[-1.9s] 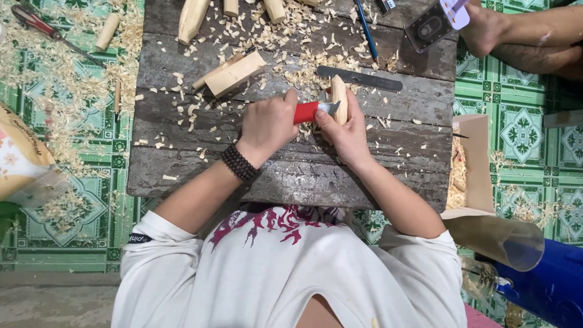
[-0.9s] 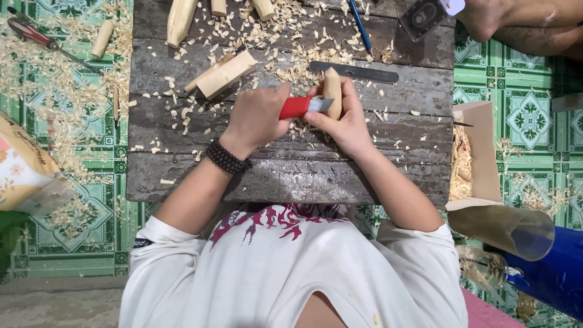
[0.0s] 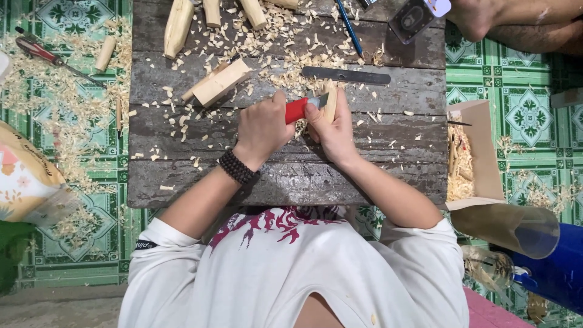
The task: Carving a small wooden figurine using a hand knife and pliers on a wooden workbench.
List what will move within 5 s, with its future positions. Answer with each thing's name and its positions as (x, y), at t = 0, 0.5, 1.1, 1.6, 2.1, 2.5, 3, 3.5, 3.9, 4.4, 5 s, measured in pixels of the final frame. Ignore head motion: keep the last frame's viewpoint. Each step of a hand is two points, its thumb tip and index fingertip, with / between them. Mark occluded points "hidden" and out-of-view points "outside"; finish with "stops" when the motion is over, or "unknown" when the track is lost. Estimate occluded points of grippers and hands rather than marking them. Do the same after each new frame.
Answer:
left hand: (286, 120)/(280, 110) (284, 122)/(276, 111) (289, 121)/(279, 111) (286, 119)/(277, 110) (282, 118)/(278, 108) (282, 120)/(277, 109) (284, 122)/(275, 111) (281, 108)/(275, 111) (285, 111)/(274, 111) (281, 124)/(274, 113) (285, 125)/(276, 112)
right hand: (307, 103)/(317, 97) (298, 113)/(314, 93) (307, 103)/(317, 98) (305, 106)/(316, 98) (305, 107)/(316, 99) (299, 115)/(314, 100) (294, 121)/(312, 93) (300, 119)/(310, 95) (297, 121)/(310, 98) (297, 112)/(310, 97) (299, 114)/(312, 95)

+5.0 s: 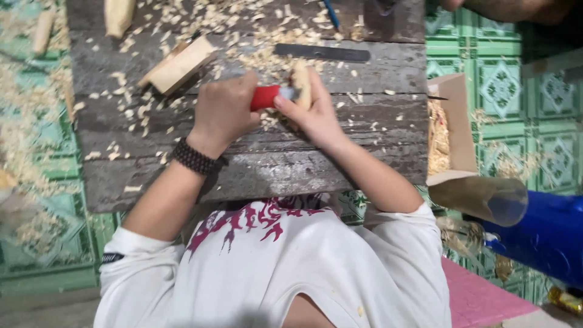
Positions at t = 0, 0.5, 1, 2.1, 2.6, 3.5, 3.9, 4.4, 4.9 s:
small tapered wooden figurine piece: (302, 86) (299, 89) (301, 88) (298, 90) (299, 92) (323, 204) outside (331, 107) (304, 86)
left hand: (259, 109)/(247, 95) (256, 104)/(248, 96) (255, 105)/(246, 97) (264, 105)/(252, 90) (254, 99)/(250, 90) (250, 101)/(247, 91) (249, 97)/(246, 95) (258, 104)/(251, 89) (254, 104)/(250, 95)
right hand: (273, 97)/(286, 76) (277, 93)/(283, 83) (271, 93)/(285, 84) (282, 84)/(287, 89) (284, 88)/(286, 94) (328, 247)/(347, 263) (352, 257)/(393, 268) (308, 103)/(328, 85) (305, 84)/(292, 84)

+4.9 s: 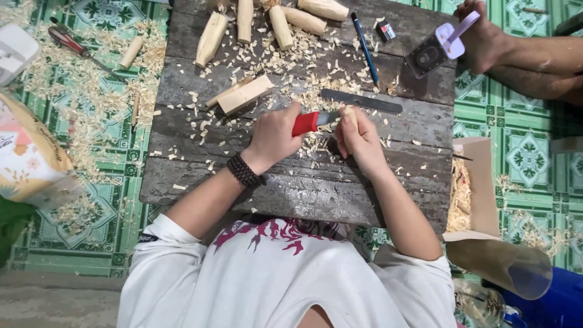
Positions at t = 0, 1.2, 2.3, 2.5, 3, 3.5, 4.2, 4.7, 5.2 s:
red-handled utility knife: (306, 123) (311, 118) (312, 117) (312, 121) (308, 120) (306, 119) (315, 124) (318, 131) (323, 137)
small tapered wooden figurine piece: (348, 117) (343, 114) (347, 117) (345, 121) (348, 122) (348, 123) (345, 125) (342, 127) (351, 132)
left hand: (299, 127)/(297, 119) (296, 119)/(299, 104) (308, 131)/(301, 112) (315, 134)/(306, 113) (312, 132)/(309, 110) (309, 129)/(308, 106) (310, 139)/(316, 116) (310, 147)/(310, 125) (311, 153)/(318, 126)
right hand: (349, 115)/(337, 114) (330, 130)/(338, 103) (327, 120)/(339, 98) (323, 123)/(335, 102) (331, 124)/(349, 92) (327, 128)/(337, 103) (316, 140)/(332, 109) (313, 142)/(337, 101) (317, 148)/(347, 107)

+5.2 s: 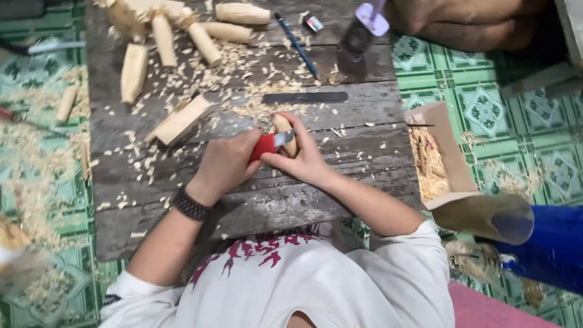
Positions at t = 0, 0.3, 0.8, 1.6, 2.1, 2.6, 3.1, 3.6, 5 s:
left hand: (259, 164)/(257, 137) (258, 158)/(256, 137) (262, 153)/(251, 136) (258, 158)/(250, 140) (257, 158)/(247, 141) (258, 155)/(249, 138) (259, 153)/(253, 142) (258, 160)/(254, 151) (259, 155)/(254, 144)
right hand: (259, 159)/(274, 112) (262, 157)/(279, 112) (266, 148)/(269, 122) (274, 142)/(270, 118) (271, 149)/(274, 110) (272, 148)/(267, 119) (264, 155)/(269, 125) (264, 163)/(266, 119) (264, 149)/(273, 112)

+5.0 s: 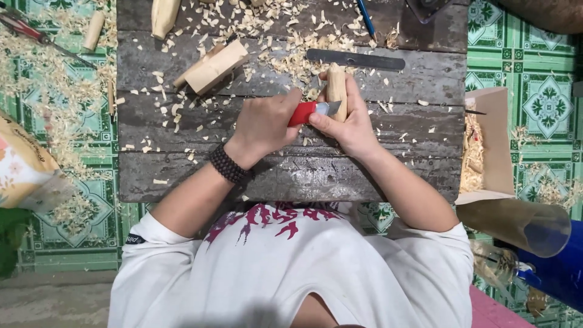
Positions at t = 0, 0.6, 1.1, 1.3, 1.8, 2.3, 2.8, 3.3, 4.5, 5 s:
red-handled utility knife: (303, 112) (304, 108) (306, 110) (305, 109) (305, 100) (302, 111) (301, 114) (300, 112) (305, 110) (303, 109)
right hand: (305, 114)/(322, 74) (310, 108)/(324, 79) (308, 110)/(319, 81) (312, 103)/(319, 82) (318, 93)/(322, 81) (306, 115)/(320, 79) (303, 122)/(317, 84) (303, 120)/(317, 87) (307, 106)/(322, 93) (308, 104)/(322, 91)

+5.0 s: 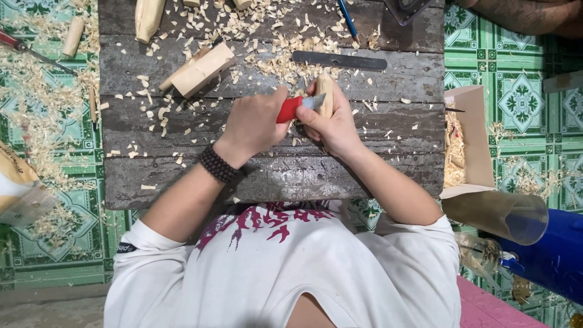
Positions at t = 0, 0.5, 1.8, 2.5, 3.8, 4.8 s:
small tapered wooden figurine piece: (324, 96) (323, 96) (321, 99) (314, 104) (323, 101) (319, 98)
right hand: (297, 104)/(309, 90) (299, 99)/(311, 95) (298, 99)/(302, 95) (292, 115)/(294, 90) (303, 96)/(308, 89) (297, 110)/(306, 80)

